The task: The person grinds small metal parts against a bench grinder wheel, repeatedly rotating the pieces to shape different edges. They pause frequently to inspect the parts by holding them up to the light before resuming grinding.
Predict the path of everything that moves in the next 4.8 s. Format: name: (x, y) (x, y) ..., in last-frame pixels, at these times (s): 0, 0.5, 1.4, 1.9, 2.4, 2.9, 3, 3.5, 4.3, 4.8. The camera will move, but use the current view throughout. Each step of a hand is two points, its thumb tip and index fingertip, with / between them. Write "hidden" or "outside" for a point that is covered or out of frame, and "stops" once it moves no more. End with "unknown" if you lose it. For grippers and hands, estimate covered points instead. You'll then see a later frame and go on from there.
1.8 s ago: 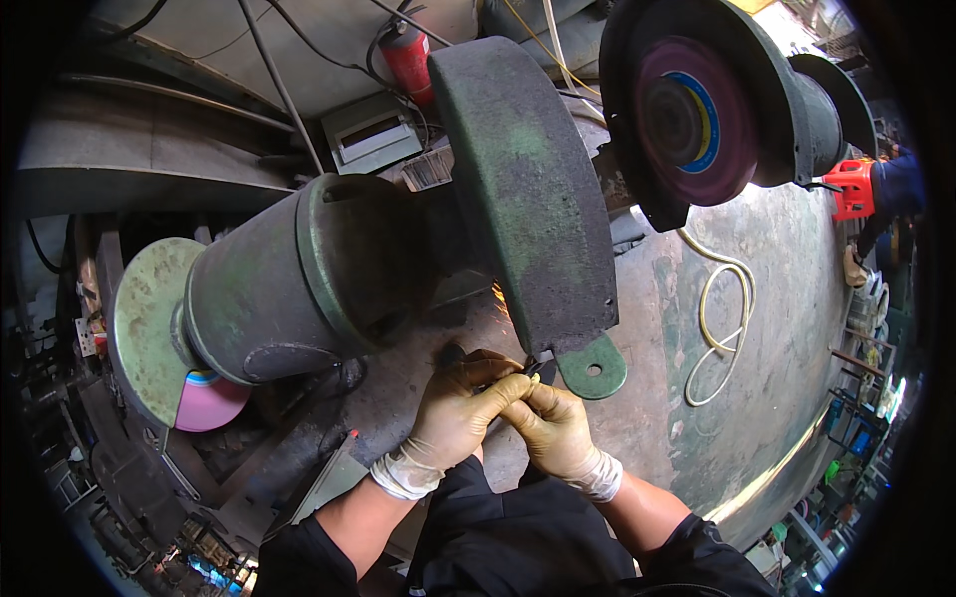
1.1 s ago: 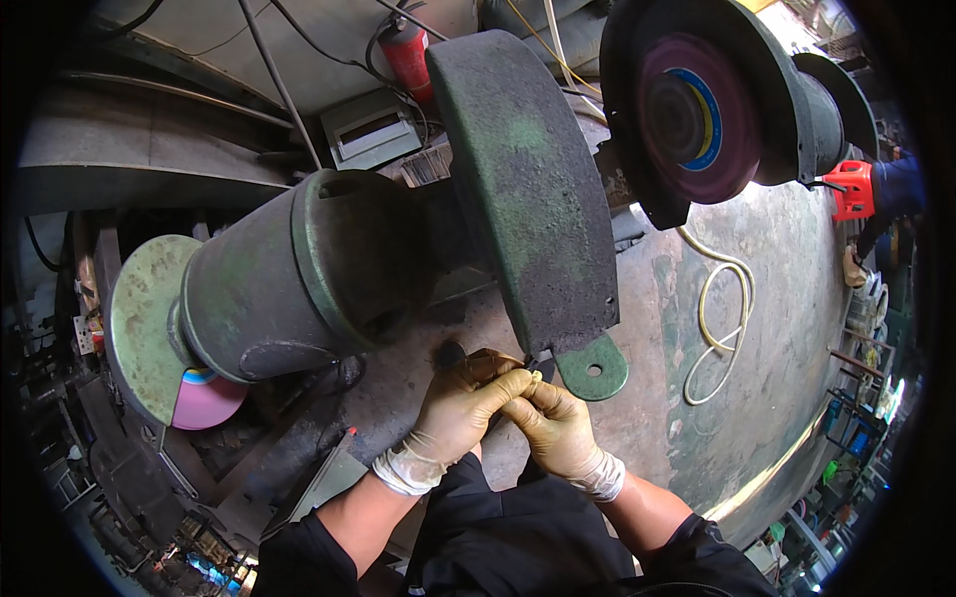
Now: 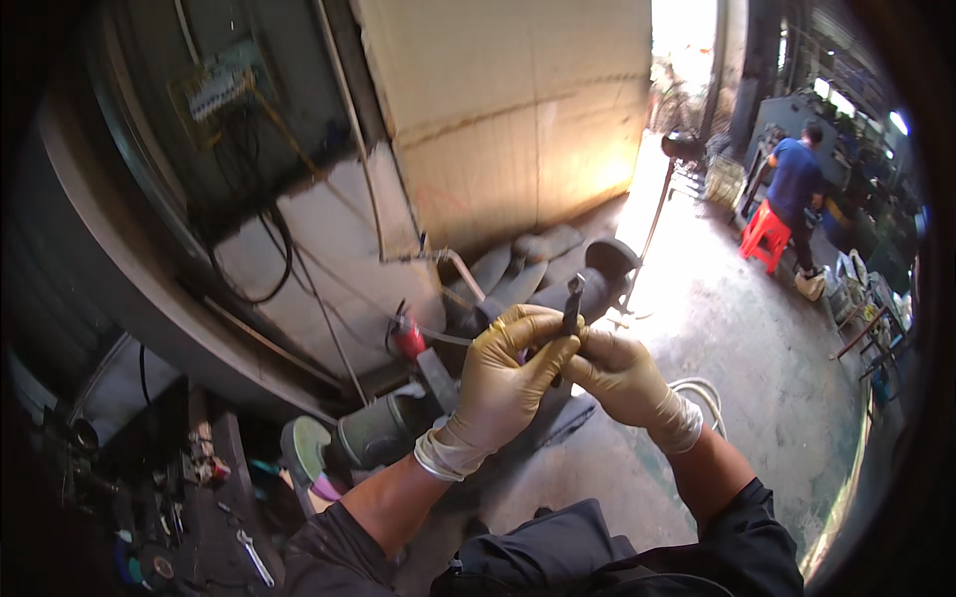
dark metal twist drill bit: (569, 318) (708, 221) (705, 206) (728, 219) (723, 218) (705, 216) (718, 220) (726, 227) (735, 235) (602, 391)
left hand: (571, 344)/(578, 327) (717, 259)/(711, 247) (723, 242)/(712, 236) (751, 263)/(739, 250) (731, 252)/(726, 242) unknown
right hand: (559, 362)/(544, 346) (698, 294)/(680, 284) (692, 276)/(674, 259) (699, 285)/(701, 265) (711, 291)/(687, 273) (699, 286)/(679, 270) (700, 289)/(680, 272) (706, 298)/(696, 275) (713, 313)/(706, 281) (597, 439)/(590, 420)

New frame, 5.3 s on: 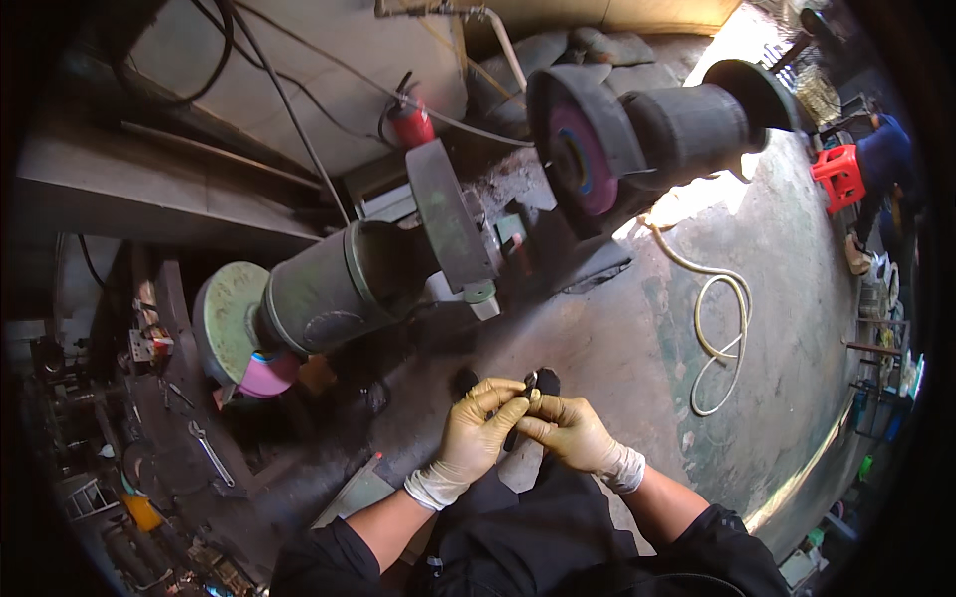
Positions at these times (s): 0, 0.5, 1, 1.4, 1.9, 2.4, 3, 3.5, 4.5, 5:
dark metal twist drill bit: (526, 393) (491, 355) (488, 348) (492, 345) (495, 345) (496, 342) (535, 366) hidden hidden hidden
left hand: (522, 403)/(529, 397) (492, 363)/(491, 352) (489, 358)/(488, 345) (489, 360)/(489, 349) (490, 354)/(494, 352) (490, 349)/(492, 353) (532, 384)/(541, 367) unknown
right hand: (520, 425)/(511, 415) (484, 372)/(477, 372) (480, 367)/(471, 358) (481, 370)/(471, 361) (481, 372)/(473, 361) (482, 369)/(474, 359) (515, 415)/(510, 393) unknown

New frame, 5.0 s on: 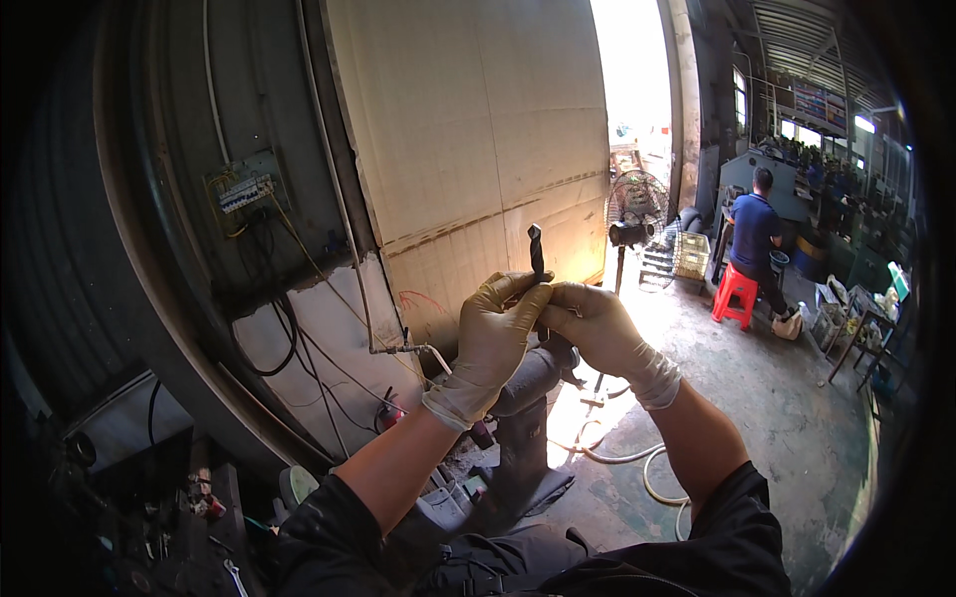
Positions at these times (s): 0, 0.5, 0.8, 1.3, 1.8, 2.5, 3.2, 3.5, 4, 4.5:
dark metal twist drill bit: (538, 269) (540, 272) (543, 271) (536, 277) (535, 277) (533, 282) (531, 279) (530, 280) (528, 281) (517, 315)
left hand: (545, 287)/(547, 281) (548, 292)/(548, 286) (548, 291)/(547, 284) (541, 296)/(544, 292) (541, 295)/(546, 291) (539, 299)/(541, 296) (537, 300)/(541, 294) (536, 300)/(540, 294) (534, 299)/(538, 294) (520, 331)/(523, 327)
right hand: (542, 313)/(533, 307) (535, 315)/(539, 302) (537, 317)/(538, 302) (542, 326)/(531, 315) (539, 327)/(533, 313) (538, 332)/(529, 321) (537, 326)/(526, 314) (534, 328)/(526, 313) (525, 329)/(532, 315) (512, 366)/(520, 353)

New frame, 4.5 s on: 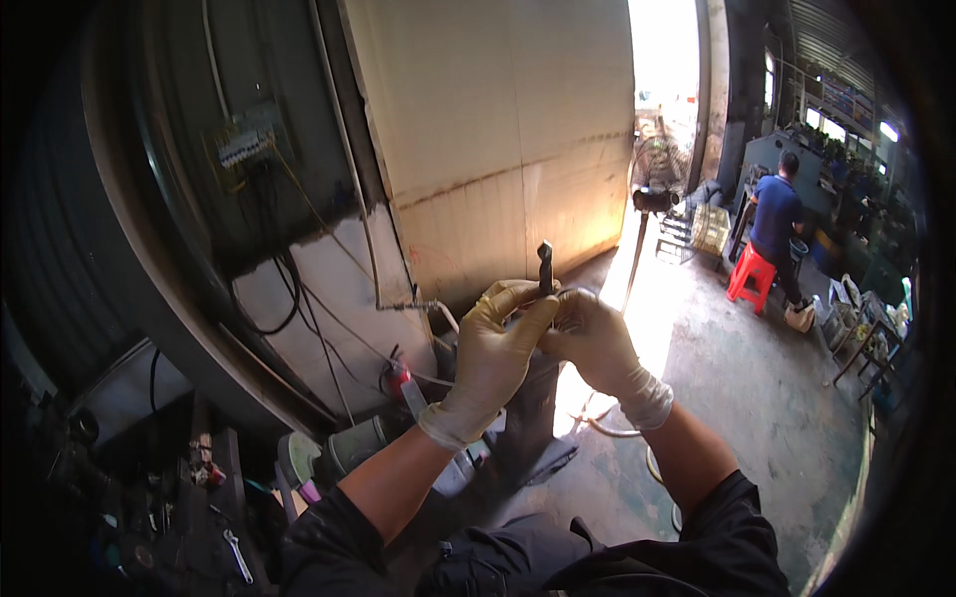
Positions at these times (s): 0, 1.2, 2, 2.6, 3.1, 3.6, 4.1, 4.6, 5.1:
dark metal twist drill bit: (545, 284) (466, 503) hidden hidden hidden hidden (461, 502) hidden hidden
left hand: (550, 306)/(553, 300) (463, 497)/(466, 493) (456, 485)/(461, 480) (454, 482)/(459, 478) (457, 486)/(460, 479) (456, 484)/(458, 478) (460, 491)/(468, 488) (459, 484)/(461, 480) (456, 480)/(456, 474)
right hand: (535, 342)/(544, 326) (469, 514)/(463, 520) (454, 484)/(454, 476) (454, 484)/(454, 475) (453, 485)/(455, 476) (454, 487)/(457, 478) (463, 498)/(460, 502) (462, 494)/(463, 492) (456, 484)/(456, 478)

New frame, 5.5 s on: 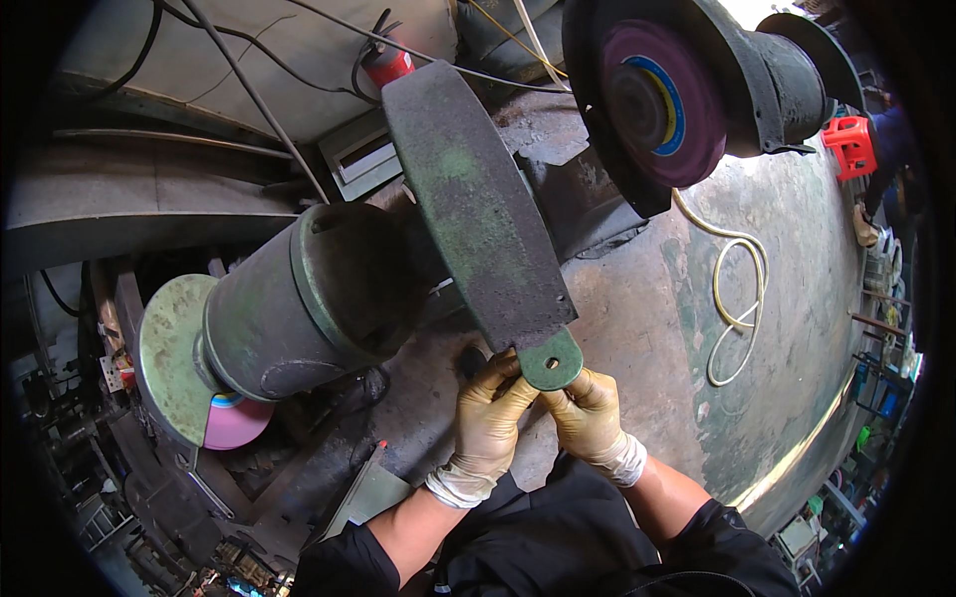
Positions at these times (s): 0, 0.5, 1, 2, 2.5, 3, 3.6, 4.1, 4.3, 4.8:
dark metal twist drill bit: hidden hidden hidden (557, 452) (564, 456) (560, 439) stops
left hand: (535, 379)/(534, 356) (531, 377)/(529, 354) (531, 377)/(528, 356) (558, 433)/(567, 433) (567, 439)/(566, 439) (562, 438)/(570, 427) stops
right hand: (535, 388)/(534, 364) (533, 387)/(532, 363) (531, 388)/(532, 362) (561, 450)/(538, 461) (570, 454)/(546, 465) (554, 449)/(547, 442) stops

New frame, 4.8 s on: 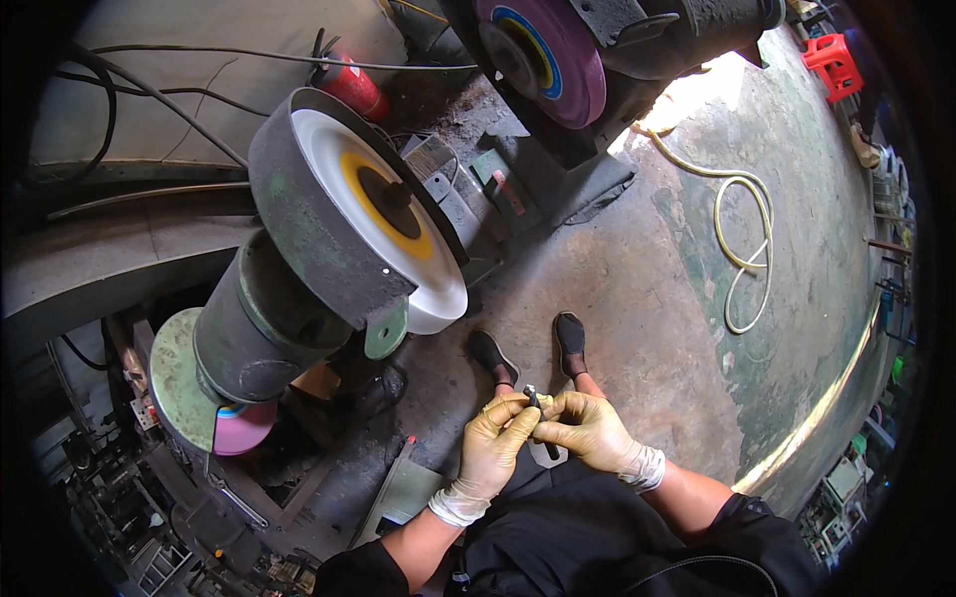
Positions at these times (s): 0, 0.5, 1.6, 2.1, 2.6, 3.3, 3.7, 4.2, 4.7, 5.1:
dark metal twist drill bit: (539, 412) (537, 424) (515, 427) (522, 423) (542, 425) (493, 417) (480, 401) (473, 352) (471, 342) (474, 339)
left hand: (531, 413)/(541, 403) (531, 422)/(536, 412) (538, 436)/(536, 429) (543, 433)/(534, 425) (538, 426)/(544, 426) (496, 426)/(479, 426) (476, 410)/(471, 405) (452, 363)/(449, 349) (447, 353)/(444, 337) (451, 351)/(447, 335)
right hand: (536, 429)/(536, 423) (543, 429)/(525, 433) (542, 451)/(520, 446) (541, 451)/(518, 449) (550, 436)/(524, 439) (510, 439)/(493, 436) (482, 429)/(478, 425) (459, 375)/(457, 373) (455, 366)/(456, 367) (458, 365)/(458, 366)

